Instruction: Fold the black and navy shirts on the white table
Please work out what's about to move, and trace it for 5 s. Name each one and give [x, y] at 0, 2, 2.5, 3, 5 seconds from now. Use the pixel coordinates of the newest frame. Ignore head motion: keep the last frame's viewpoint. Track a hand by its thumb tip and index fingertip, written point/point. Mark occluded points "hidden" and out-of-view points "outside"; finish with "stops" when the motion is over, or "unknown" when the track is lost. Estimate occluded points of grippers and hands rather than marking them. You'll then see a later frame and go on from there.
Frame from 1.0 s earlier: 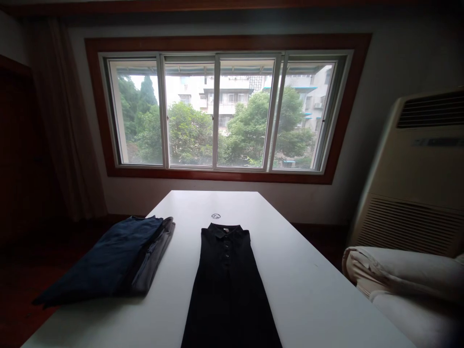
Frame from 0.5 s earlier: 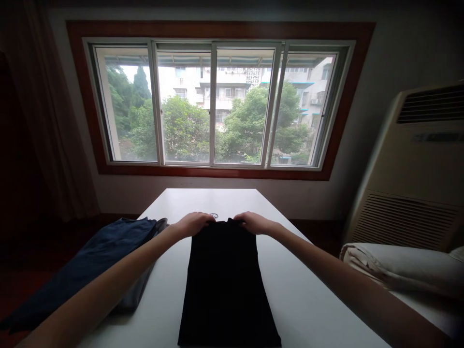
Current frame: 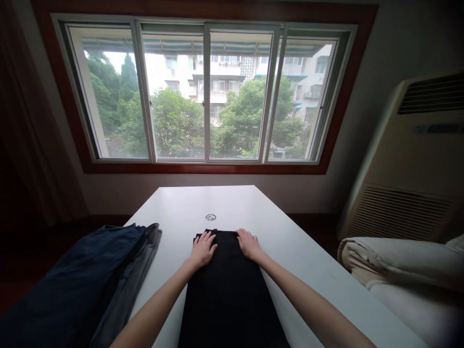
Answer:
black polo shirt: [229, 290] [362, 308] [389, 327] [360, 311] [360, 311]
left hand: [215, 243]/[216, 234] [364, 343]/[342, 304] [355, 345]/[337, 312] [348, 342]/[336, 311] unknown
right hand: [239, 237]/[235, 233] [401, 313]/[384, 298] unknown

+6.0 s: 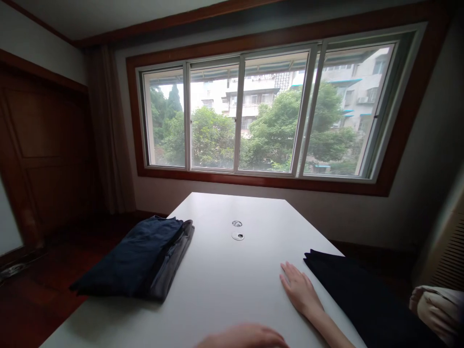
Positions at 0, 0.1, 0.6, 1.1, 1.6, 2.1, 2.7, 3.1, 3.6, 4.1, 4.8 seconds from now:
navy button-up shirt: [130, 256] [130, 256] [127, 253] [126, 254] [129, 252] [181, 262] [244, 282] [249, 287] [241, 299] [236, 301] [242, 274]
left hand: [273, 346]/[274, 324] [230, 285]/[231, 273] [161, 230]/[161, 232] [162, 231]/[164, 228] [165, 226]/[164, 228] [229, 235]/[228, 239] [272, 274]/[271, 269] [230, 256]/[229, 250] [201, 325]/[183, 339] outside [230, 263]/[229, 250]
right hand: [283, 277]/[282, 266] [282, 276]/[282, 266] [284, 276]/[282, 266] [284, 276]/[283, 266] [284, 275]/[283, 266] [283, 274]/[282, 265] [284, 274]/[284, 265] [285, 274]/[283, 264] [285, 273]/[283, 264] [280, 268]/[279, 269] [266, 255]/[265, 249]

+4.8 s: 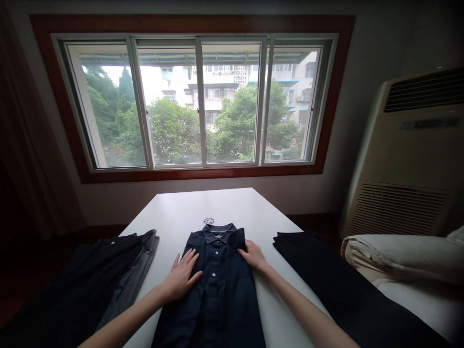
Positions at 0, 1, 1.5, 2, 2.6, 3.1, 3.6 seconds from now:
navy button-up shirt: [212, 292] [221, 247] [221, 251] [225, 273] [222, 275] [218, 277] [216, 292]
left hand: [202, 271]/[200, 254] [207, 226]/[204, 220] [202, 226]/[202, 227] [214, 266]/[207, 246] [195, 236]/[197, 240] [166, 243]/[167, 241] [174, 290]/[173, 266]
right hand: [239, 249]/[238, 243] [234, 212]/[237, 212] [236, 221]/[238, 218] [245, 263]/[245, 250] [251, 270]/[250, 257] stops

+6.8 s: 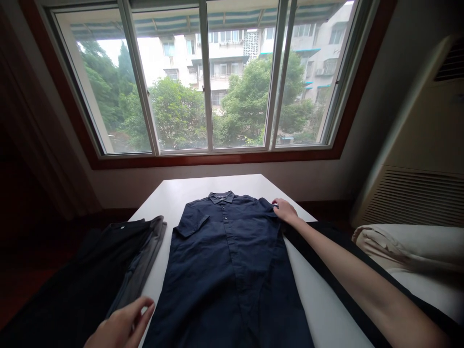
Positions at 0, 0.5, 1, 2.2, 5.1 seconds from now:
navy button-up shirt: [226, 266] [231, 255] [228, 254] [227, 244] [229, 263]
right hand: [277, 208]/[274, 204] [276, 213]/[279, 216] [260, 208]/[261, 206] [228, 204]/[231, 200] unknown

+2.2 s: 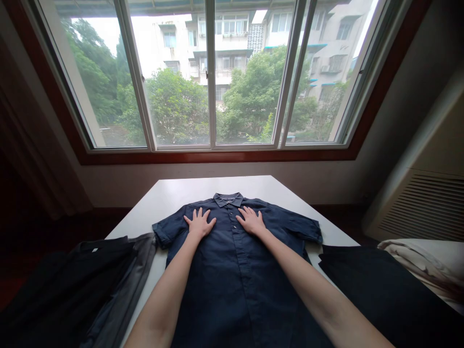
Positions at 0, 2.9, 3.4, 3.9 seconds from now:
navy button-up shirt: [236, 271] [237, 294] [238, 294] [241, 300]
left hand: [215, 218]/[209, 211] [161, 234]/[149, 239] [171, 224]/[169, 225] [203, 260]/[200, 243]

